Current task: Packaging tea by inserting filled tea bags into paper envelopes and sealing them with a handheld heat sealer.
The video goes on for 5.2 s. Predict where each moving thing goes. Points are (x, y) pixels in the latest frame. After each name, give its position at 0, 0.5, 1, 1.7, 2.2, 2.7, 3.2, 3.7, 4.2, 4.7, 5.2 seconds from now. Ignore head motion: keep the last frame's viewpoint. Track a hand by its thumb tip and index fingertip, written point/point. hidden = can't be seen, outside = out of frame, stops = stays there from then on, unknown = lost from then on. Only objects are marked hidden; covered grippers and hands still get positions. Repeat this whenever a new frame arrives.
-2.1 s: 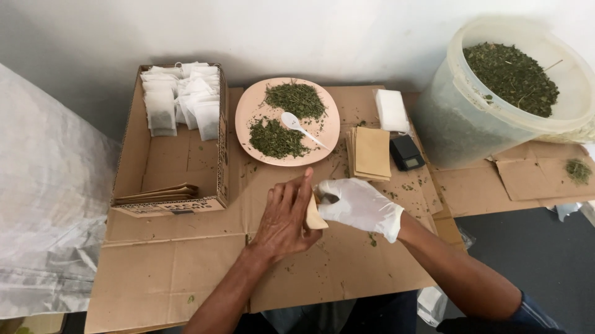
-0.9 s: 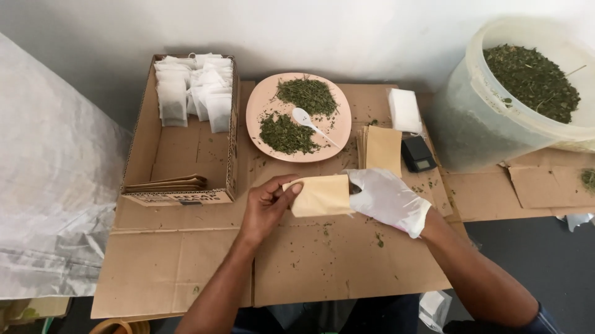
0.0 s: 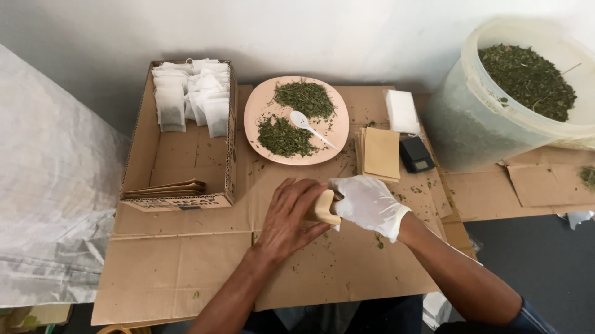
brown paper envelope: (323, 208) (318, 202) (318, 203) (314, 199) (310, 194) (308, 196) (311, 198) (315, 197) (317, 193) (313, 202) (314, 204)
white filled tea bag: hidden (349, 184) (344, 194) (333, 181) (327, 184) (323, 190) (326, 194) (327, 197) (352, 190) hidden hidden
left hand: (331, 223)/(326, 184) (326, 222)/(313, 177) (331, 227)/(316, 176) (332, 222)/(306, 171) (326, 215)/(298, 167) (323, 209)/(301, 167) (323, 209)/(308, 171) (324, 210)/(317, 172) (279, 182)/(286, 204) (272, 190)/(289, 205) (280, 189)/(305, 182)
right hand: (333, 208)/(326, 196) (344, 188)/(341, 184) (340, 205)/(335, 198) (330, 187)/(322, 163) (323, 190)/(320, 167) (323, 196)/(325, 186) (327, 197)/(321, 188) (310, 213)/(308, 197) (329, 202)/(321, 188) (312, 216)/(302, 200) (311, 219)/(298, 205)

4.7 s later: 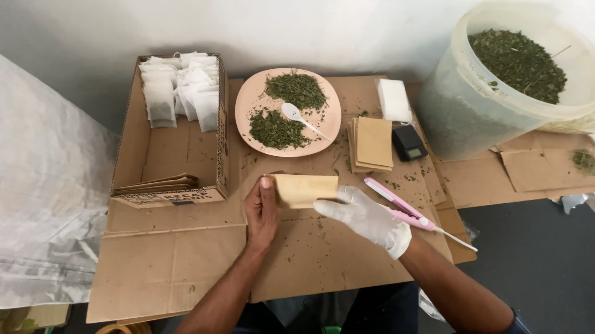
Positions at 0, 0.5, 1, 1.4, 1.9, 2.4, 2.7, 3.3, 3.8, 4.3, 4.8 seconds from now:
brown paper envelope: (306, 191) (307, 192) (303, 181) (297, 177) (313, 213) (313, 222) (317, 223) (317, 228) (327, 201) stops
left hand: (265, 181)/(282, 196) (271, 178)/(297, 171) (282, 182)/(286, 176) (282, 179)/(279, 177) (315, 199)/(313, 199) (301, 190)/(304, 190) (309, 200)/(310, 195) (309, 200)/(314, 195) (313, 206)/(317, 195) stops
right hand: (304, 204)/(294, 189) (303, 208)/(291, 194) (319, 197)/(315, 175) (313, 188)/(318, 172) (321, 200)/(328, 193) (321, 198)/(325, 199) (328, 201)/(330, 202) (326, 203)/(320, 192) (334, 182)/(334, 174) (388, 225)/(402, 191) (405, 223)/(410, 193)

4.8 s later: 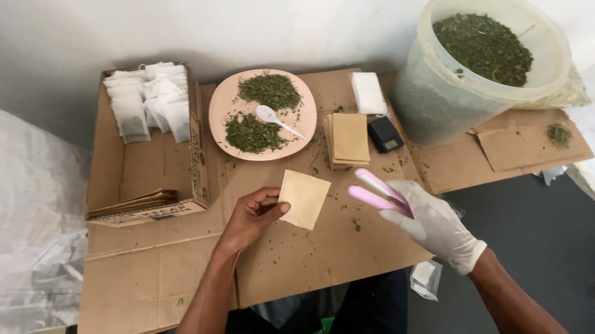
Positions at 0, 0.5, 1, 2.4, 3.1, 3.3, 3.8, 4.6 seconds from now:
brown paper envelope: (303, 199) (306, 202) (305, 205) (288, 211) (288, 211) (288, 211) (288, 208) (291, 206)
pink handheld heat sealer: (384, 197) (331, 191) (326, 193) (310, 194) (312, 192) (313, 190) stops
left hand: (290, 208)/(293, 192) (295, 209)/(298, 193) (294, 211)/(296, 185) (288, 205)/(288, 190) (281, 199)/(287, 194) (276, 196)/(286, 190) (267, 190)/(281, 184) (271, 194)/(277, 185)
right hand: (381, 216)/(385, 186) (329, 205)/(327, 175) (329, 204)/(325, 183) (311, 203)/(306, 184) (312, 199)/(308, 182) (314, 194)/(309, 179) (318, 190)/(309, 181) (320, 192)/(309, 184)

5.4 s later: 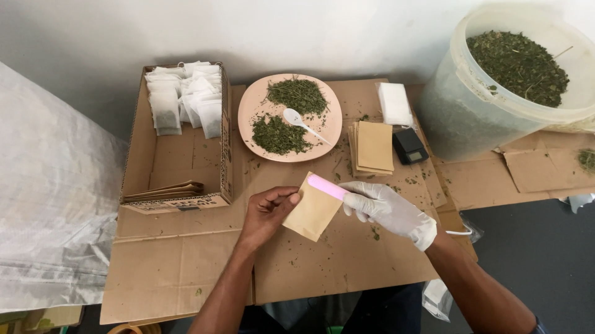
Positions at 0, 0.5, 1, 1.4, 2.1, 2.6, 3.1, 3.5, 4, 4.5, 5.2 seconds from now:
pink handheld heat sealer: (344, 194) (347, 199) (346, 194) (341, 195) (340, 194) (340, 193) (340, 192) (340, 192) (339, 192) (339, 192) (384, 183)
left hand: (297, 196)/(301, 187) (297, 196)/(303, 189) (297, 196)/(304, 189) (298, 195)/(306, 186) (298, 192)/(307, 182) (297, 191)/(306, 181) (297, 191)/(306, 181) (297, 190)/(307, 182) (298, 190)/(308, 182) (298, 189)/(308, 183) (289, 186)/(298, 182)
right hand: (343, 195)/(331, 192) (345, 194)/(328, 197) (345, 195)/(333, 189) (337, 202)/(336, 182) (338, 200)/(335, 181) (338, 199)/(337, 181) (336, 199)/(335, 181) (337, 199)/(335, 180) (336, 197)/(335, 180) (336, 197)/(334, 181) (366, 182)/(369, 161)

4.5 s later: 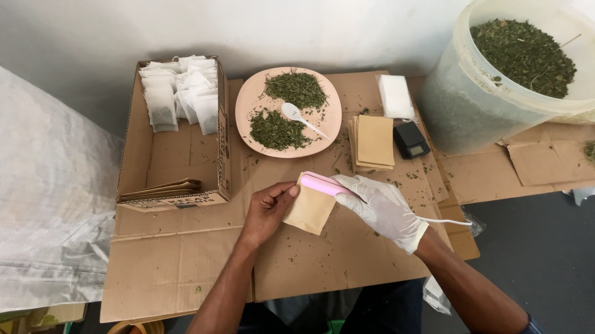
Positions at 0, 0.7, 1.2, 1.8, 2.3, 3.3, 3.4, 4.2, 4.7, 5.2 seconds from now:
brown paper envelope: (311, 204) (308, 206) (298, 202) (295, 189) (310, 181) (168, 164) (149, 156) (160, 181) (153, 190) (132, 194)
pink handheld heat sealer: (338, 189) (386, 186) (372, 209) (356, 221) stops
left hand: (297, 186)/(307, 180) (288, 183)/(297, 179) (271, 175)/(282, 172) (272, 178)/(283, 173) (276, 185)/(257, 156) (167, 139)/(184, 132) (150, 130)/(149, 124) (151, 171)/(154, 168) (153, 177)/(153, 177) (156, 162)/(124, 192)
right hand: (335, 194)/(334, 177) (366, 179)/(370, 157) (371, 218)/(370, 190) (332, 187)/(332, 172) (332, 184)/(335, 178) (349, 183)/(342, 177) (352, 190)/(344, 186) (352, 205)/(339, 206) (321, 223)/(314, 217) (303, 230)/(294, 225)

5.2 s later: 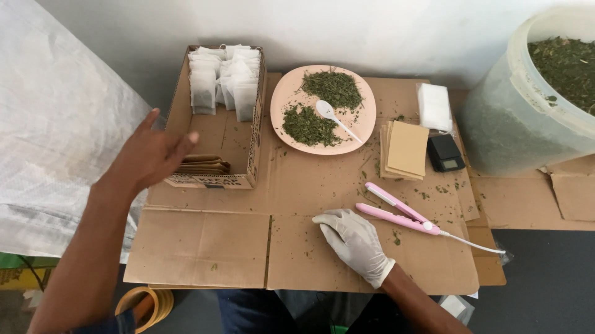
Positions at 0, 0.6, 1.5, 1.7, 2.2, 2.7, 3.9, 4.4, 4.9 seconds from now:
white filled tea bag: (203, 94) (203, 94) (196, 73) (197, 75) (206, 72) (318, 125) (347, 177) (348, 205) (341, 211)
left hand: (197, 140)/(163, 163) (237, 103)/(216, 105) (232, 105)/(224, 107) (226, 104)/(222, 102) (213, 84)/(209, 86) (269, 144)/(270, 140) (327, 194)/(325, 189) (338, 205)/(333, 158) (327, 191)/(328, 191)
right hand: (324, 226)/(316, 220) (327, 222)/(319, 216) (328, 221)/(319, 217) (327, 223)/(319, 217) (329, 223)/(321, 218) (339, 156)/(352, 158) (331, 171)/(328, 172) (351, 190)/(318, 145) (350, 190)/(342, 178)

